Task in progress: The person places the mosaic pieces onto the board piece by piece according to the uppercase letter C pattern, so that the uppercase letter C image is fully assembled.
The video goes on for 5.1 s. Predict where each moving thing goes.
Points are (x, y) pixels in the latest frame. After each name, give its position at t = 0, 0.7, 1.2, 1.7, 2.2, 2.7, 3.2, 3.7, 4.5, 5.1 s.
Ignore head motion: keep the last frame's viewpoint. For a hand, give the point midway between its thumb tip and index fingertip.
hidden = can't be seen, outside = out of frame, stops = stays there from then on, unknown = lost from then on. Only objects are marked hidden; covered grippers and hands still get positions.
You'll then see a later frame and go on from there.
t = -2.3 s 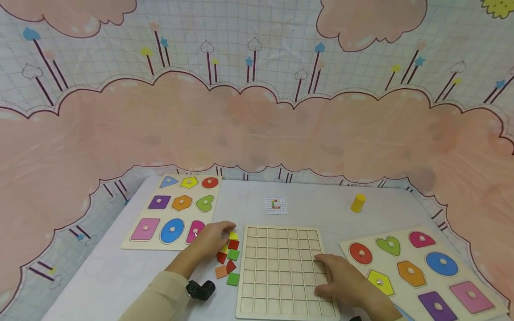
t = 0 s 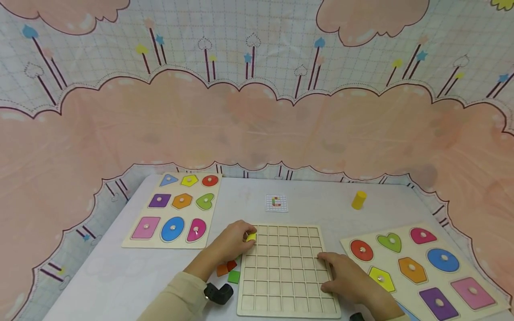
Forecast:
yellow quarter-circle mosaic piece: (251, 237) (262, 238) (269, 239) (271, 239) stops
left hand: (251, 238) (261, 238) (267, 238) (267, 240) (267, 242) (268, 243) (252, 239) (231, 242) stops

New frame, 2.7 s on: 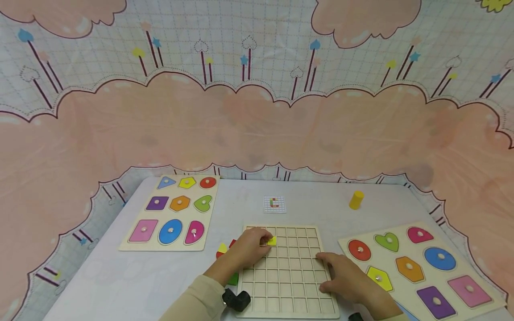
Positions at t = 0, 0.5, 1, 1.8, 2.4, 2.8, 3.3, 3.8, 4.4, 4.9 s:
red square mosaic piece: hidden hidden (235, 244) (236, 244) (234, 244) (233, 242) (232, 240) (233, 238) (250, 238) (267, 239)
left hand: (267, 244) (250, 240) (230, 244) (230, 243) (229, 242) (229, 242) (228, 240) (229, 239) (246, 237) (263, 238)

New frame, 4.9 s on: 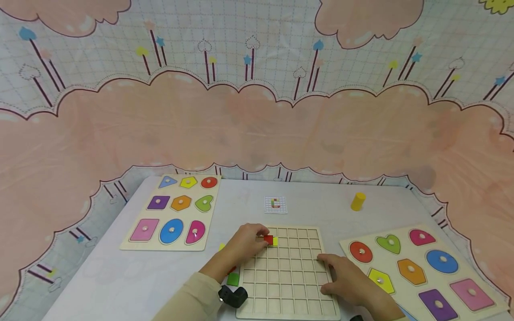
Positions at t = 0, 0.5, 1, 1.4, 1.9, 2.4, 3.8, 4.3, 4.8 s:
red square mosaic piece: (268, 240) (276, 241) (279, 242) stops
left hand: (264, 238) (271, 240) (275, 240) (278, 241) (278, 240) (276, 239) (221, 244) stops

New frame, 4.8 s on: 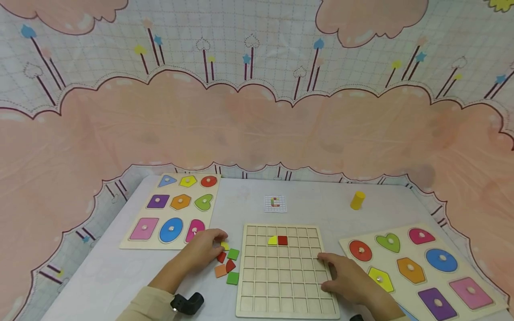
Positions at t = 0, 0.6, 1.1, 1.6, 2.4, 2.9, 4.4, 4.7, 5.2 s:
yellow quarter-circle mosaic piece: (225, 246) (225, 245) (226, 243) (231, 238) (266, 238) (278, 242) (293, 241) stops
left hand: (221, 244) (220, 244) (222, 243) (227, 237) (260, 237) (273, 240) (288, 240) stops

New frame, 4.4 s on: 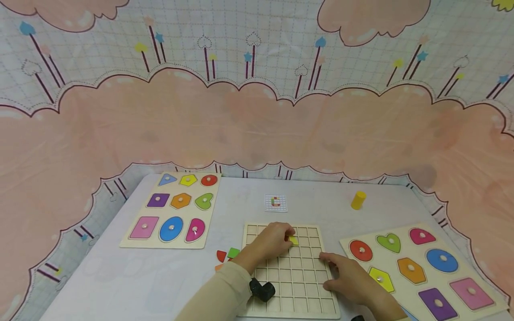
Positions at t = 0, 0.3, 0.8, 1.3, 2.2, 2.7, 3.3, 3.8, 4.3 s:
left hand: (288, 239) (288, 240) (287, 240) (283, 238) (245, 238) (234, 244) (225, 250) (222, 254) (226, 251)

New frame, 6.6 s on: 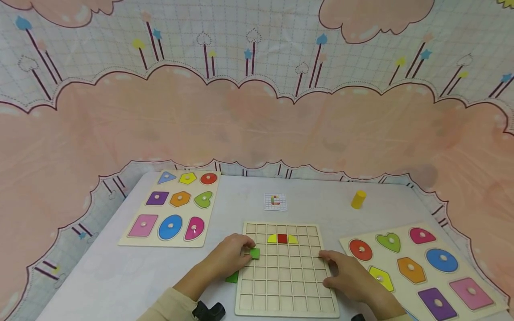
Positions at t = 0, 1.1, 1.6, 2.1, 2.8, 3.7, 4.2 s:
green square mosaic piece: (255, 253) (267, 248) stops
left hand: (248, 252) (261, 246) (264, 247) (265, 247) (262, 244) (240, 247) (232, 262)

